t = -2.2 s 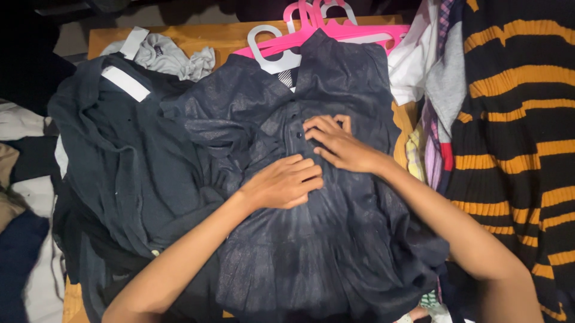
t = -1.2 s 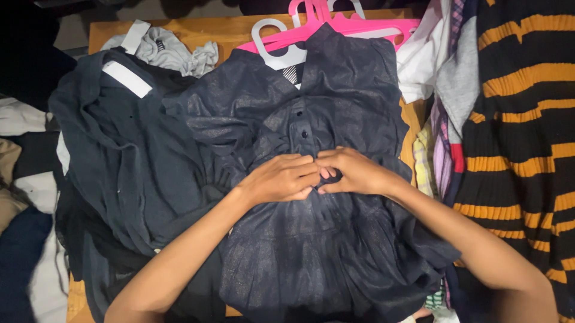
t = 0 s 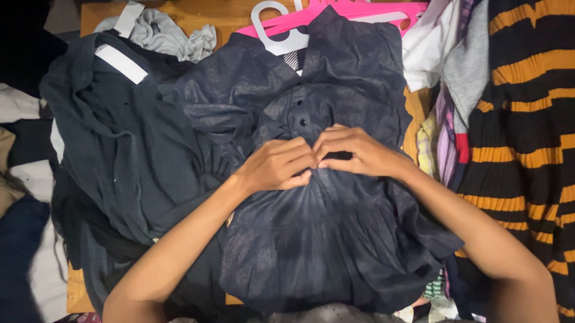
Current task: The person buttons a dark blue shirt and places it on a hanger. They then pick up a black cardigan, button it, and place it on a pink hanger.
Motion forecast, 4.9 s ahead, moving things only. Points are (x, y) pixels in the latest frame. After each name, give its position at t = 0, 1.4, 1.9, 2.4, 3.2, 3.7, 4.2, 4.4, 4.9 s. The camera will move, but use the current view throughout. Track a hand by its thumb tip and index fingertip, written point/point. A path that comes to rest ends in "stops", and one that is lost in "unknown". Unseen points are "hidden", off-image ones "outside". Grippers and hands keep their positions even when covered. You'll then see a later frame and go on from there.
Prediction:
left hand: (313, 170)/(312, 167) (314, 162)/(312, 163) (313, 160)/(314, 159) (312, 165)/(313, 160) (316, 188)/(326, 184) (314, 192)/(312, 186) (315, 192)/(316, 190) (316, 196)/(314, 190) (319, 192)/(316, 186)
right hand: (315, 165)/(314, 166) (316, 165)/(321, 165) (317, 163)/(327, 164) (319, 163)/(328, 166) (317, 165)/(329, 158) (319, 165)/(324, 156) (323, 195)/(329, 192) (319, 195)/(331, 197) (327, 192)/(326, 195)

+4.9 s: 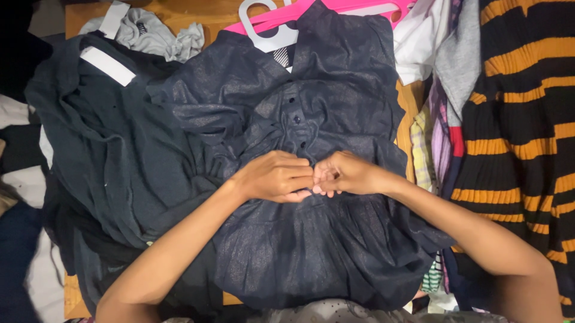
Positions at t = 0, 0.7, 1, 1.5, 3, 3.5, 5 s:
dark blue button-up shirt on a white hanger: (310, 157) (310, 157) (310, 157) (310, 156) (310, 154) (310, 155) (313, 227)
left hand: (312, 191)/(309, 185) (313, 188)/(311, 183) (314, 187)/(312, 182) (315, 193)/(309, 183) (313, 190)/(309, 179) (313, 192)/(305, 180) outside/(254, 302)
right hand: (321, 190)/(320, 193) (320, 189)/(318, 191) (322, 187)/(317, 191) (319, 187)/(313, 189) (318, 182)/(326, 184) (319, 186)/(313, 160) (442, 264)/(427, 253)

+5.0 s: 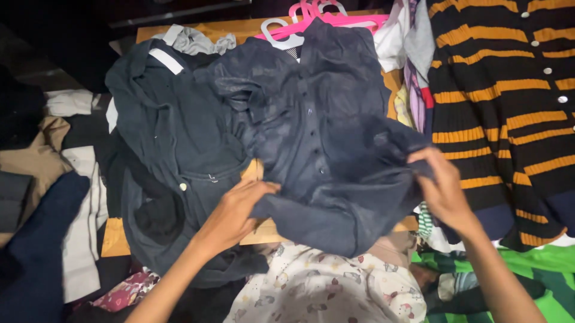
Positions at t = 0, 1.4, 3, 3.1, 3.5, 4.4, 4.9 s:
dark blue button-up shirt on a white hanger: (319, 139) (320, 152) outside outside (561, 44) (542, 6) outside
left hand: (247, 218)/(275, 194) (242, 122)/(244, 96) (560, 14)/(562, 11) (557, 14)/outside outside outside outside
right hand: (423, 174)/(410, 166) (394, 133)/(393, 104) unknown

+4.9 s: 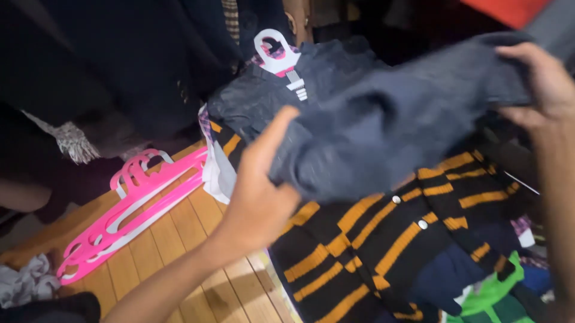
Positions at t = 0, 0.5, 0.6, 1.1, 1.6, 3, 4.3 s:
dark blue button-up shirt on a white hanger: (377, 121) (393, 202) (392, 204) (391, 212) (384, 195) (380, 198) (379, 197)
left hand: (328, 165)/(315, 125) outside outside outside (307, 237)/(294, 205) outside (296, 231)/(259, 200)
right hand: (499, 52)/(490, 51) (559, 188)/(559, 204) (552, 200)/(556, 212) (507, 204)/(505, 180) (487, 146)/(486, 148) (500, 187)/(515, 181) (298, 160)/(299, 137)

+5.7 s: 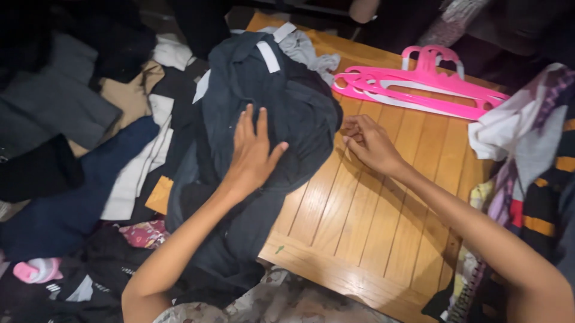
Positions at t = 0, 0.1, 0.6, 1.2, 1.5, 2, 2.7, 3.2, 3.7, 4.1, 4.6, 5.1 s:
black cardigan: (256, 144) (256, 144) (263, 148) (256, 150) (248, 151) (253, 152) (255, 154) (253, 176) (269, 186) (286, 186) (309, 187) (343, 207)
left hand: (284, 146)/(262, 110) (270, 144)/(247, 111) (230, 167)/(221, 161) (161, 155)/(136, 149) (194, 168)/(177, 159) (204, 160)/(199, 158) (206, 146)/(211, 133) (293, 248)/(302, 241) (252, 190)/(239, 141) (264, 190)/(267, 155) (321, 215)/(326, 203) (284, 196)/(282, 182)
right hand: (345, 140)/(345, 121) (338, 137)/(338, 119) (322, 147)/(330, 139) (311, 132)/(304, 136) (274, 173)/(294, 150) (290, 155)/(298, 143) (299, 147)/(305, 144) (310, 160)/(311, 145) (325, 173)/(327, 151) (334, 181)/(327, 158) (343, 199)/(341, 190) (381, 209)/(370, 201)

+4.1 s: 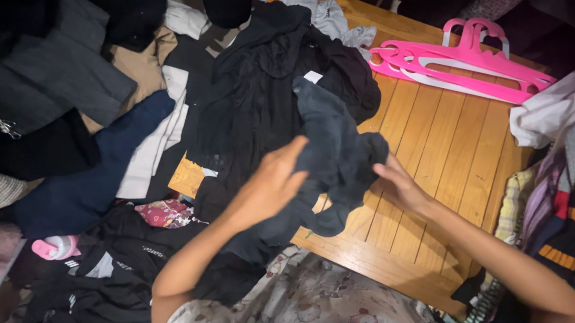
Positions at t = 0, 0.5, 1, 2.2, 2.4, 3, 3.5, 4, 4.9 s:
black cardigan: (319, 170) (342, 173) (372, 195) (460, 214) (439, 205) (451, 163) (423, 157) (435, 151) (393, 155)
left hand: (305, 176)/(308, 138) (370, 205)/(373, 193) (321, 182)/(317, 167) (439, 222)/(424, 171) (418, 185)/(417, 167) (379, 85)/(390, 75) (380, 145)/(393, 124) (431, 203)/(445, 174) (360, 187)/(333, 188)
right hand: (374, 168)/(364, 143) (372, 185)/(368, 175) (412, 197)/(398, 188) (471, 159)/(471, 135) (448, 172)/(467, 136) outside (467, 179)/(477, 174) (439, 203)/(434, 178) (410, 202)/(403, 173)

